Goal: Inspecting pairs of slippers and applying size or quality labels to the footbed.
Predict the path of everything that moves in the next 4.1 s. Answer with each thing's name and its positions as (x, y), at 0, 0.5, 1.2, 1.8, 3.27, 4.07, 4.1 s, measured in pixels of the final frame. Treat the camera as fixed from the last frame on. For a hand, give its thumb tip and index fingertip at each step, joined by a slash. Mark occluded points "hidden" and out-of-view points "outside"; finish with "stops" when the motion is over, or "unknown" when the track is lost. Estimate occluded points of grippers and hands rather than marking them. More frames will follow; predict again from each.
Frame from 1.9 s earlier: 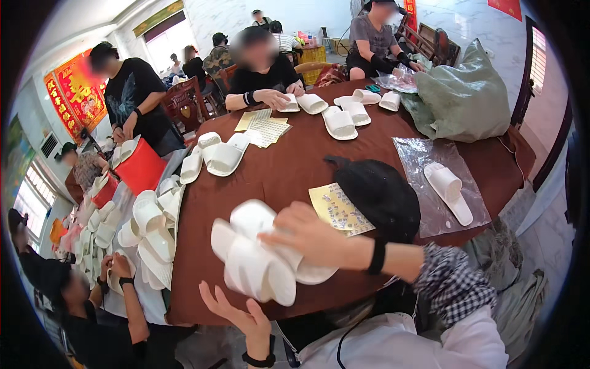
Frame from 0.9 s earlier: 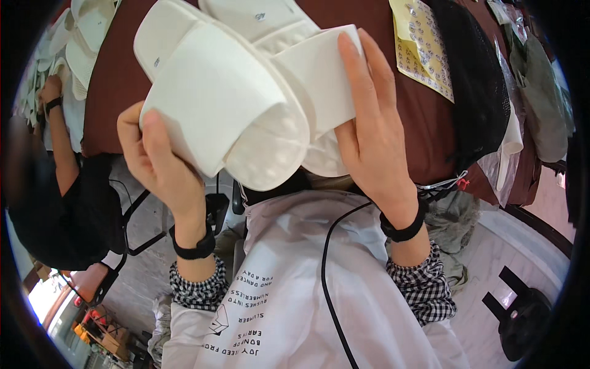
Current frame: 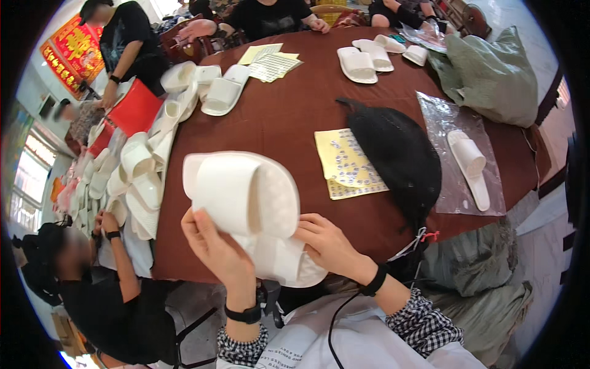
pair of white slippers: (254, 217) (264, 221) (254, 227) (252, 230) (270, 213) stops
left hand: (193, 214)/(202, 206) (251, 231)/(237, 198) (244, 226)/(243, 221) (217, 247)/(202, 215) (296, 260)/(279, 234) (308, 261)/(306, 234) (308, 261)/(306, 234)
right hand: (305, 245)/(280, 226) (309, 239)/(309, 225) (293, 253)/(268, 243) (284, 269)/(268, 252) (305, 240)/(299, 223) (316, 234)/(312, 226) (316, 234)/(313, 227)

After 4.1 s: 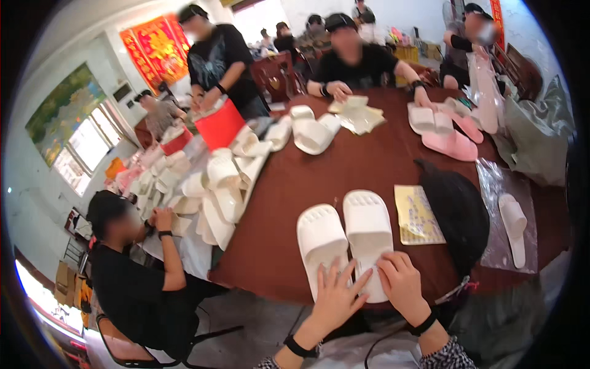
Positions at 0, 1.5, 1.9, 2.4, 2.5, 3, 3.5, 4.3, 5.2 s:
pair of white slippers: (347, 247) (345, 246) (347, 247) (346, 249) (346, 250) (346, 247) (347, 243) (349, 235) (346, 247)
left hand: (368, 294)/(373, 269) (369, 287)/(370, 269) (368, 286)/(370, 270) (373, 286)/(374, 269) (373, 285)/(374, 268) (368, 292)/(364, 269) (367, 294)/(368, 268) (363, 284)/(365, 262) (389, 290)/(378, 262)
right hand: (381, 270)/(381, 264) (380, 263)/(382, 259) (404, 209)/(408, 207) (403, 217)/(403, 212) (402, 216)/(402, 212) (403, 223)/(402, 218) (405, 226)/(403, 219) (373, 228)/(368, 199) (350, 231)/(342, 208)

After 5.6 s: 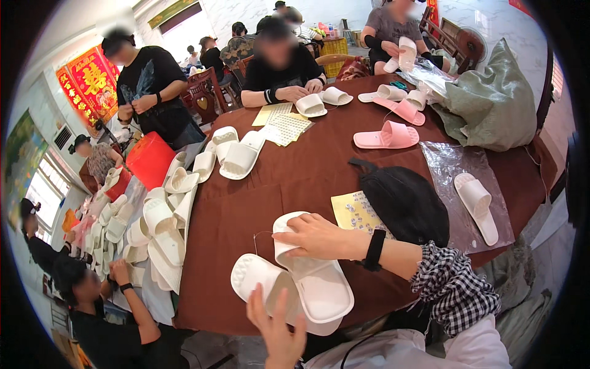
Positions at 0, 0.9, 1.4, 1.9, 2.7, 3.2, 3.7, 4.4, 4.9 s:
pair of white slippers: (293, 274) (287, 278) (290, 276) (297, 268) (303, 232) (306, 227) (304, 233) (292, 267) (276, 275)
pair of pink slippers: (394, 125) (394, 125) (394, 125) (394, 125) (393, 130) (388, 131) (385, 133) (416, 113) (414, 171)
left hand: (306, 316)/(286, 292) (314, 323)/(303, 298) (331, 318)/(319, 294) (320, 313)/(313, 288) (324, 320)/(309, 298) (320, 323)/(307, 303) (324, 322)/(310, 298) (359, 308)/(329, 286) (324, 315)/(300, 291)
right hand: (287, 258)/(275, 236) (319, 234)/(309, 208) (335, 276)/(323, 262) (347, 278)/(341, 268) (409, 123)/(412, 111) (414, 138)/(403, 127) (399, 137)/(399, 133) (445, 109)/(438, 106) (457, 167)/(459, 161)

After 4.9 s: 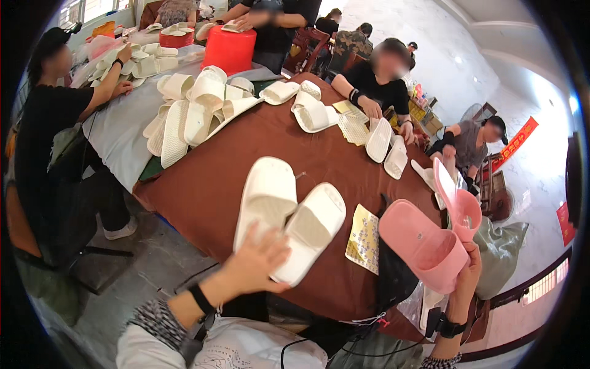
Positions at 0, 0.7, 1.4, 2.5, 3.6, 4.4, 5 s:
pair of white slippers: (288, 221) (244, 176) hidden (253, 114) stops
pair of pink slippers: (438, 231) (312, 248) (290, 225) (300, 240) stops
left hand: (286, 284)/(284, 250) (235, 223)/(242, 194) unknown
right hand: (457, 251)/(459, 249) (367, 252)/(364, 243) (337, 205)/(329, 196) (315, 263)/(318, 259) (311, 261)/(315, 257) (310, 261)/(314, 256) (313, 260)/(318, 256)

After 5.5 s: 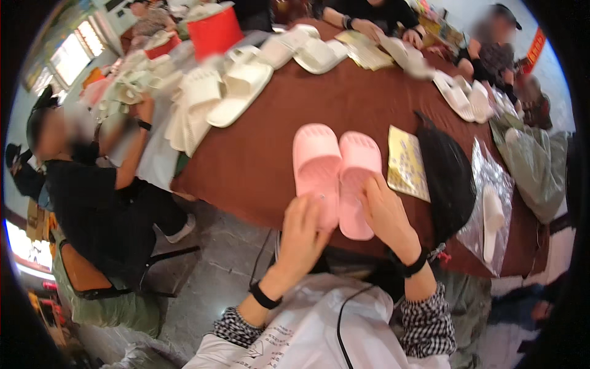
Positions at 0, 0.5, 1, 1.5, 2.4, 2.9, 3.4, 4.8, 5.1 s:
pair of pink slippers: (337, 180) (337, 178) (339, 173) (342, 176) (343, 175) (344, 174) (343, 174) (327, 146) (328, 144)
left hand: (326, 228)/(318, 202) (316, 224)/(314, 198) (314, 225)/(316, 203) (310, 224)/(314, 203) (306, 224)/(316, 200) (307, 224)/(313, 199) (316, 225)/(314, 197) (339, 214)/(330, 201) (336, 211)/(324, 194)
right hand: (363, 198)/(366, 193) (324, 194)/(328, 190) (324, 201)/(325, 192) (317, 199)/(321, 188) (318, 200)/(319, 187) (317, 200)/(319, 190) (318, 196)/(319, 187) (327, 200)/(325, 178) (328, 187)/(320, 175)

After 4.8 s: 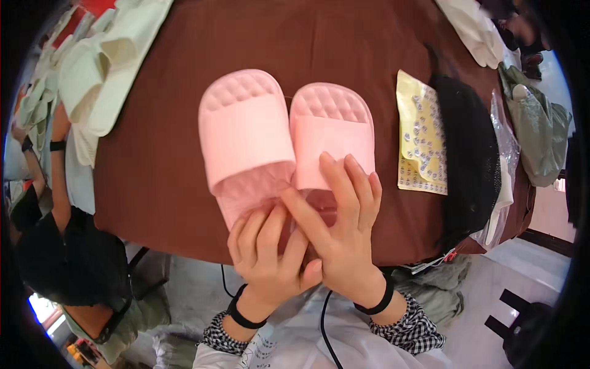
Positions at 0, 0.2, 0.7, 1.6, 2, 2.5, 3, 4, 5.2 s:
pair of pink slippers: (286, 152) (293, 128) (260, 131) (127, 48) (129, 47) (127, 58) stops
pair of white slippers: hidden hidden hidden (446, 18) (446, 18) (446, 18) (417, 4) (427, 23) (222, 176)
left hand: (324, 260)/(303, 217) (319, 275)/(292, 216) (258, 214)/(231, 164) (118, 84)/(112, 68) (128, 80)/(115, 65) (218, 186)/(209, 143) (237, 199)/(216, 151) (234, 194)/(222, 151) (257, 224)/(231, 190)
right hand: (300, 230)/(291, 189) (300, 232)/(281, 203) (289, 368)/(273, 359) outside (396, 364)/(402, 359) (483, 70)/(475, 62) (432, 23)/(421, 3) (432, 22)/(427, 6) (245, 142)/(229, 113)

